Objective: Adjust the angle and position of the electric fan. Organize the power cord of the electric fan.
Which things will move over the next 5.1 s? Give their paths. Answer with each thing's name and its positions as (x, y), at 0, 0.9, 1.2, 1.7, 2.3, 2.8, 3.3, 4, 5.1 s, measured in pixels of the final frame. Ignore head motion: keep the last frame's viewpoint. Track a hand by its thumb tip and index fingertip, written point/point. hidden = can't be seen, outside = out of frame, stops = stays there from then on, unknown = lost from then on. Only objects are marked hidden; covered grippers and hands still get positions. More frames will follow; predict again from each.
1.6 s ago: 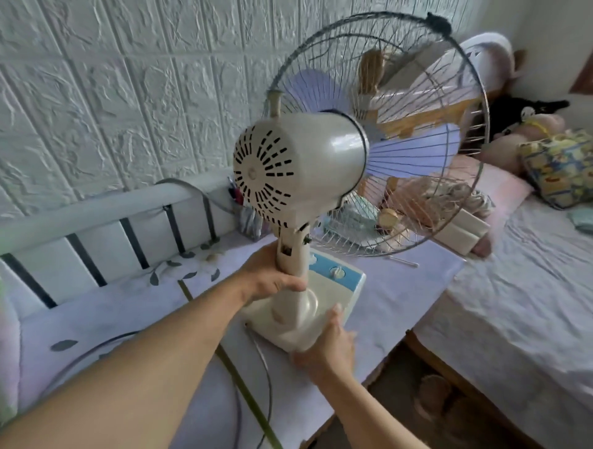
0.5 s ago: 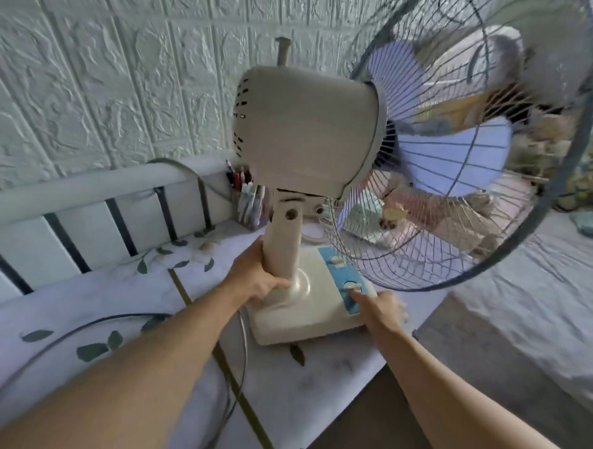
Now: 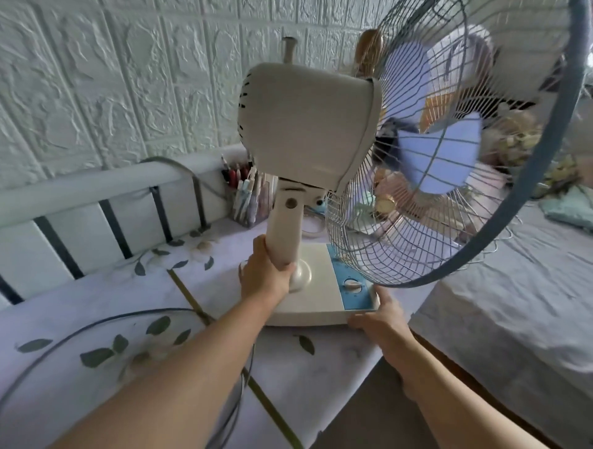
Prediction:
gray fan power cord: (120, 316) (120, 316) (120, 316) (138, 300) (83, 318) outside hidden hidden hidden
left hand: (294, 259)/(270, 241) (286, 253)/(267, 229) (237, 278)/(224, 257) (234, 299)/(239, 301) (126, 233)/(144, 256) outside unknown
right hand: (350, 321)/(362, 287) (326, 307)/(359, 288) (296, 323)/(355, 288) (302, 334)/(306, 293) (174, 230)/(170, 193) (17, 74)/outside unknown

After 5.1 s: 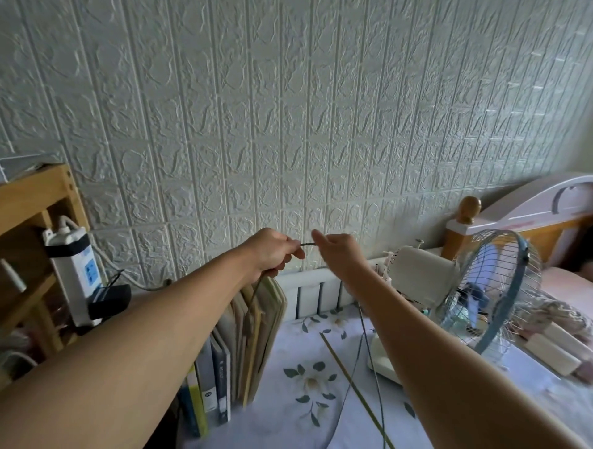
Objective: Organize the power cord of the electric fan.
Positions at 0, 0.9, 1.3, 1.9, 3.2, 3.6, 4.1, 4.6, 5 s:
gray fan power cord: (309, 244) (252, 243) (226, 255) (213, 282) (312, 437) outside stops
left hand: (298, 242)/(303, 258) (226, 242)/(232, 235) (189, 273)/(190, 271) (165, 291)/(173, 284) (193, 308)/(187, 290) (247, 308)/(232, 289) (380, 354)/(350, 322) (516, 411)/(468, 368) (520, 396)/(467, 357)
right hand: (315, 230)/(325, 256) (258, 256)/(254, 254) (248, 264)/(250, 262) (230, 280)/(231, 282) (246, 306)/(255, 279) (271, 321)/(289, 290) (399, 362)/(409, 324) (537, 412)/(534, 364) (556, 404)/(555, 360)

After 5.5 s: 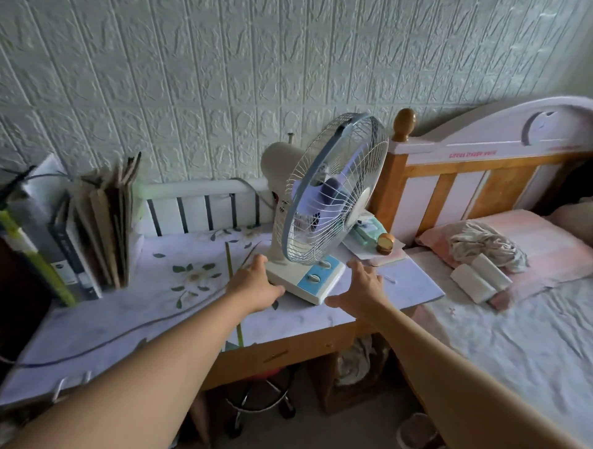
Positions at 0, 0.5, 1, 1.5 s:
left hand: (284, 284)/(263, 258) (288, 271)/(274, 246) (290, 246)/(276, 234) (286, 246)/(272, 239)
right hand: (324, 299)/(346, 261) (302, 301)/(321, 268) (303, 299)/(313, 269) (319, 301)/(319, 270)

